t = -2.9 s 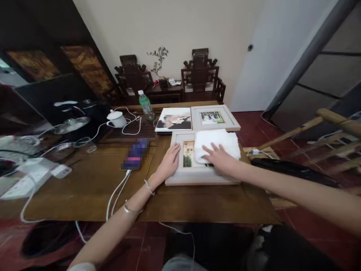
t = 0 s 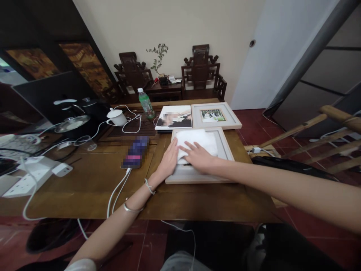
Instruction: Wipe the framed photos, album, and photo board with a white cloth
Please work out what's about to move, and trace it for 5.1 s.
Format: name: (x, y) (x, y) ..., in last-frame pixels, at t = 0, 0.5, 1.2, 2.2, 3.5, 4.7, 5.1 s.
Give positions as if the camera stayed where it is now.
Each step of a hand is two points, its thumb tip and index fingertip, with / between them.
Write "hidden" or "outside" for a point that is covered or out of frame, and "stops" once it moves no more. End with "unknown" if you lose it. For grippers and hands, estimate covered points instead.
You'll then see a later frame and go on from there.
white folded cloth: (196, 146) (197, 152) (212, 163) (234, 136) (205, 138) (236, 139) (234, 168)
left hand: (178, 146)/(178, 138) (176, 146)/(178, 139) (180, 149)/(182, 144) (182, 151)/(182, 145) (179, 148)/(180, 139) (182, 153)/(182, 144) (182, 152)/(182, 144)
right hand: (191, 161)/(184, 158) (191, 170)/(184, 166) (202, 184)/(196, 178) (232, 149)/(222, 148) (198, 150)/(191, 148) (231, 152)/(223, 151) (223, 188)/(214, 183)

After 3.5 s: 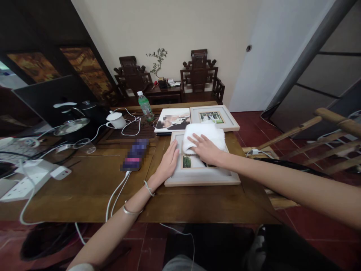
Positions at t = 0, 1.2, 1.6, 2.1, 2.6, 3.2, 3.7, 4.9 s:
white folded cloth: (204, 140) (234, 141) (232, 170) (206, 167) (231, 168) (205, 126) (201, 168) (215, 174)
right hand: (198, 152)/(190, 150) (230, 153)/(221, 153) (222, 190)/(213, 184) (201, 188)/(192, 183) (222, 185)/(217, 186) (206, 141)/(196, 138) (201, 187)/(188, 185) (218, 192)/(200, 192)

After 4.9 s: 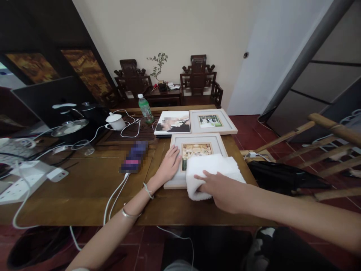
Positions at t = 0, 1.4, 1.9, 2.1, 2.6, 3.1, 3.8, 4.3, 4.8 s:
white folded cloth: (214, 176) (215, 150) (211, 147) (214, 166) (205, 140) (207, 157) (202, 137) (196, 169) (194, 148)
left hand: (181, 156)/(182, 150) (182, 157)/(181, 150) (182, 157)/(181, 150) (182, 157)/(182, 150) (181, 157)/(182, 149) (181, 158)/(182, 149) (179, 154)/(181, 147) (179, 153)/(179, 145) (179, 154)/(178, 143)
right hand: (217, 194)/(199, 194) (223, 162)/(203, 160) (215, 159)/(201, 158) (220, 186)/(200, 181) (213, 153)/(195, 151) (211, 176)/(193, 172) (204, 149)/(189, 145) (199, 187)/(179, 186) (192, 160)/(184, 161)

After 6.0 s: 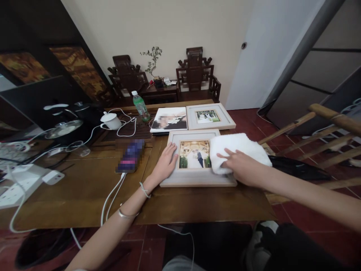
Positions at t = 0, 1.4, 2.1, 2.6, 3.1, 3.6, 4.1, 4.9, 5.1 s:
white folded cloth: (238, 153) (197, 168) (209, 131) (205, 172) (199, 135) (202, 177) (190, 137) (222, 171) (214, 166)
right hand: (237, 170)/(224, 169) (192, 191)/(181, 185) (211, 142)/(199, 142) (210, 193)/(189, 187) (200, 148)/(187, 147) (207, 202)/(188, 196) (183, 151)/(180, 150) (224, 195)/(204, 187) (214, 186)/(196, 179)

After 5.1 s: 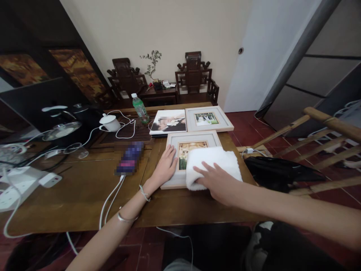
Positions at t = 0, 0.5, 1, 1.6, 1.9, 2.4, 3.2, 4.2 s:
white folded cloth: (213, 167) (210, 137) (209, 177) (203, 135) (204, 157) (194, 163) (219, 169) (203, 174)
right hand: (213, 187)/(195, 181) (210, 149)/(197, 147) (211, 199)/(190, 192) (205, 145)/(191, 146) (208, 173)/(190, 172) (196, 180)/(180, 180) (221, 192)/(201, 184) (207, 197)/(185, 191)

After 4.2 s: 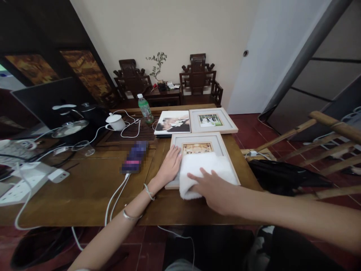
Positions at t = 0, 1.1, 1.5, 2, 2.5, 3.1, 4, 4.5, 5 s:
white folded cloth: (207, 175) (230, 138) (232, 172) (195, 149) (225, 147) (222, 146) (234, 157) (233, 158) (248, 154)
white-framed wedding photo with golden background: (200, 159) (200, 159) (200, 159) (200, 159) (200, 159) (200, 159) (199, 159) (197, 159) (194, 147)
left hand: (181, 155)/(182, 149) (181, 156)/(181, 149) (181, 155)/(181, 149) (178, 152)/(179, 144) (182, 156)/(182, 149) (181, 157)/(182, 149) (176, 156)/(169, 144) (175, 152)/(178, 155) (168, 148)/(175, 149)
right hand: (210, 198)/(189, 191) (226, 148)/(218, 149) (220, 190)/(213, 187) (186, 163)/(182, 162) (222, 161)/(214, 159) (222, 159)/(209, 155) (244, 176)/(222, 170) (247, 177)/(226, 174) (257, 174)/(241, 173)

